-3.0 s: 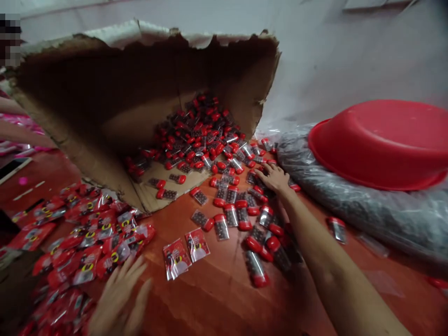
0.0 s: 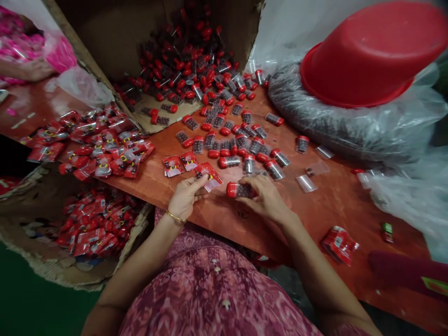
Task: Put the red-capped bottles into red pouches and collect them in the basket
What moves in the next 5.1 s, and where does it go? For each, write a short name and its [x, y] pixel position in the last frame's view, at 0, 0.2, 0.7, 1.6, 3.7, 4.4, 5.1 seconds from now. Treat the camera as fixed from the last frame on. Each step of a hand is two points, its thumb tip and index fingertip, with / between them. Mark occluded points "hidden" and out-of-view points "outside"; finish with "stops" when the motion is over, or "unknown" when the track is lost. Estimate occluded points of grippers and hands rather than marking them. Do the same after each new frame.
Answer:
red printed pouch: [209, 175] [214, 174] [212, 172] [208, 154] [98, 190] hidden hidden
red-capped bottle: [240, 190] [233, 197] [227, 188] [223, 161] hidden hidden hidden
left hand: [210, 173]/[208, 179] [219, 173]/[215, 181] [219, 175]/[216, 173] [221, 160]/[218, 161] [114, 181]/[110, 174] [193, 163]/[195, 165] [195, 160]/[197, 159]
right hand: [236, 197]/[238, 187] [234, 204]/[233, 192] [226, 195]/[226, 182] unknown

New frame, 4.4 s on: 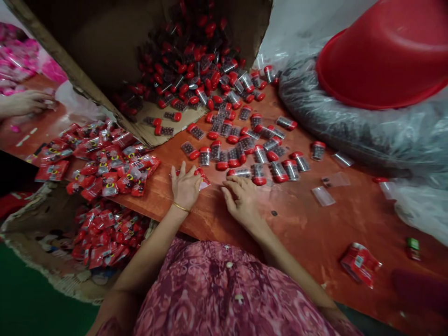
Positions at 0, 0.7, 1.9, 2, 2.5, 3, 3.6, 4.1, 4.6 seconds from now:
red printed pouch: [202, 178] [203, 177] [226, 184] [226, 185] [231, 189] [228, 177] [223, 177] [223, 176] [108, 231]
red-capped bottle: [258, 174] [258, 174] [257, 186] [256, 185] [246, 203] [239, 194] [234, 193] [228, 185] hidden
left hand: [201, 178]/[203, 178] [204, 177]/[205, 174] [223, 178]/[218, 185] [222, 178]/[217, 185] [231, 182]/[226, 188] [238, 185]/[230, 184] [235, 183]/[230, 184] [235, 186]/[234, 188] [121, 219]/[113, 226]
right hand: [225, 189]/[222, 185] [221, 185]/[220, 179] [258, 190]/[256, 176] [257, 192]/[254, 179] [246, 212]/[243, 194] [237, 200]/[239, 182] [231, 197]/[233, 181] [229, 194]/[232, 201] [238, 181]/[238, 173]

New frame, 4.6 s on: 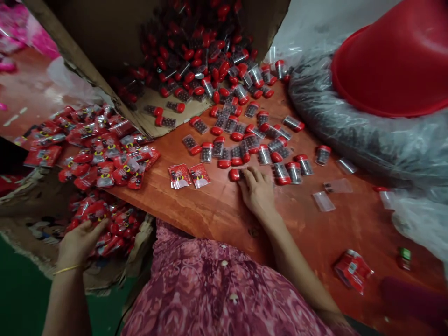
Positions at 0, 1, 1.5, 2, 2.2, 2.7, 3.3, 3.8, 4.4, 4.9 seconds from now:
red printed pouch: [199, 175] [203, 174] [221, 180] [211, 180] [214, 180] [224, 187] [221, 176] [221, 172] [223, 175] [212, 177]
red-capped bottle: [239, 175] [243, 179] [245, 182] [240, 181] [246, 190] [241, 198] [235, 192] [234, 191] [232, 183] hidden
left hand: [115, 212]/[106, 219] [201, 174]/[204, 173] [217, 185]/[216, 193] [214, 181]/[206, 190] [216, 177]/[210, 183] [226, 182]/[220, 188] [233, 182]/[231, 184] [233, 179]/[234, 185] [232, 183]/[236, 193] [221, 188]/[221, 195]
right hand: [239, 180]/[240, 172] [224, 189]/[222, 182] [229, 183]/[230, 198] [239, 186]/[243, 175] [244, 194]/[247, 189] [240, 202]/[244, 191] [232, 193]/[231, 192] [228, 192]/[227, 192] [237, 193]/[230, 191] [240, 183]/[242, 190]

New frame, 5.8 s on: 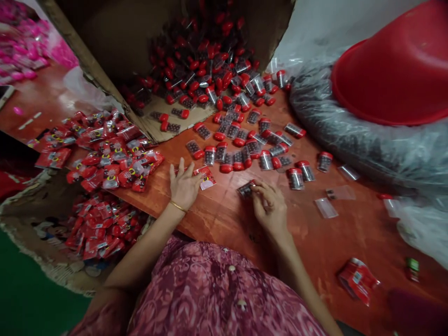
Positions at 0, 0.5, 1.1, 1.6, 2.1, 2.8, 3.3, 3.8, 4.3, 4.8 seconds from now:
red printed pouch: [205, 177] [208, 175] [220, 190] [222, 186] [219, 185] [219, 185] [228, 191] [221, 178] [227, 175] [229, 174]
red-capped bottle: [247, 189] [254, 187] [254, 187] [253, 188] [252, 187] [253, 193] [241, 204] [233, 194] [235, 188] [236, 187]
left hand: [204, 179]/[205, 176] [206, 178]/[208, 175] [226, 185]/[220, 188] [226, 180]/[217, 188] [220, 180]/[214, 184] [221, 178]/[214, 184] [228, 183]/[224, 188] [238, 184]/[236, 185] [242, 186]/[244, 190] [241, 194]/[241, 199]
right hand: [255, 193]/[248, 189] [222, 185]/[221, 177] [230, 191]/[229, 205] [253, 196]/[262, 184] [251, 193]/[260, 184] [259, 199]/[252, 191] [248, 206]/[237, 201] [238, 195]/[237, 194] [242, 190]/[244, 192] [245, 190]/[246, 190]

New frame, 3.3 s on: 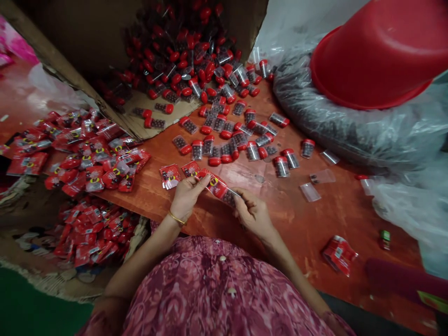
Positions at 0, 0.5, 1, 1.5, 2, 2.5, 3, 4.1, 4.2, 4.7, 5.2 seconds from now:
red printed pouch: [214, 184] [207, 171] [213, 169] [215, 167] [218, 170] [218, 172] [80, 214] [167, 212] [142, 221] hidden hidden
red-capped bottle: [228, 195] [219, 186] [221, 181] [222, 179] [224, 179] hidden hidden hidden hidden hidden hidden
red-capped bottle: [281, 166] [281, 166] [281, 166] [281, 166] [281, 166] [281, 166] [270, 169] [253, 177] stops
left hand: [214, 176]/[211, 181] [223, 176]/[223, 178] [227, 177]/[231, 182] [227, 186]/[228, 190] [229, 180]/[230, 188] [222, 182]/[222, 188] [95, 222]/[84, 234] [165, 220]/[170, 222] [137, 229]/[141, 232] [188, 182]/[186, 171] [194, 176]/[197, 171]
right hand: [235, 197]/[225, 193] [224, 187]/[224, 187] [228, 182]/[231, 183] [230, 181]/[232, 181] [232, 180]/[231, 179] [222, 187]/[222, 184] [268, 173]/[267, 165] [176, 206]/[169, 201] [183, 197]/[178, 189] [205, 188]/[203, 181] [213, 183]/[209, 179]

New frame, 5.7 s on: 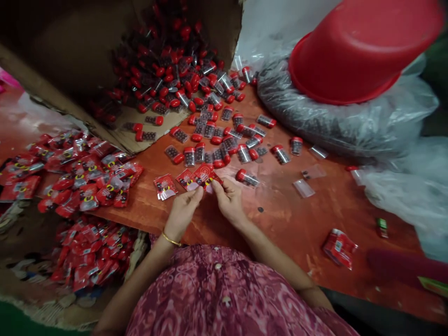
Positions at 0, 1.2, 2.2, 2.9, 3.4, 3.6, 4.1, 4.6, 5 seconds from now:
red printed pouch: [206, 176] [216, 186] [210, 180] [211, 175] hidden hidden hidden hidden hidden
red-capped bottle: [247, 178] [235, 205] [223, 194] [222, 190] hidden hidden hidden hidden hidden
red-capped bottle: [280, 154] [280, 154] [280, 154] [280, 154] [278, 149] [269, 159] [248, 179] [253, 181] [259, 183]
red-capped bottle: [258, 152] [258, 152] [258, 152] [258, 152] [258, 152] [258, 152] [258, 152] [235, 174] [231, 176]
left hand: [205, 187]/[208, 196] [215, 183]/[212, 195] [230, 187]/[229, 195] [223, 181]/[226, 191] unknown
right hand: [213, 182]/[213, 193] [241, 205]/[234, 203] [230, 194]/[225, 193] [225, 194]/[223, 192] [268, 153]/[272, 149] [270, 162]/[268, 157] [241, 188]/[247, 173] [229, 180]/[231, 169] [225, 184]/[223, 178]

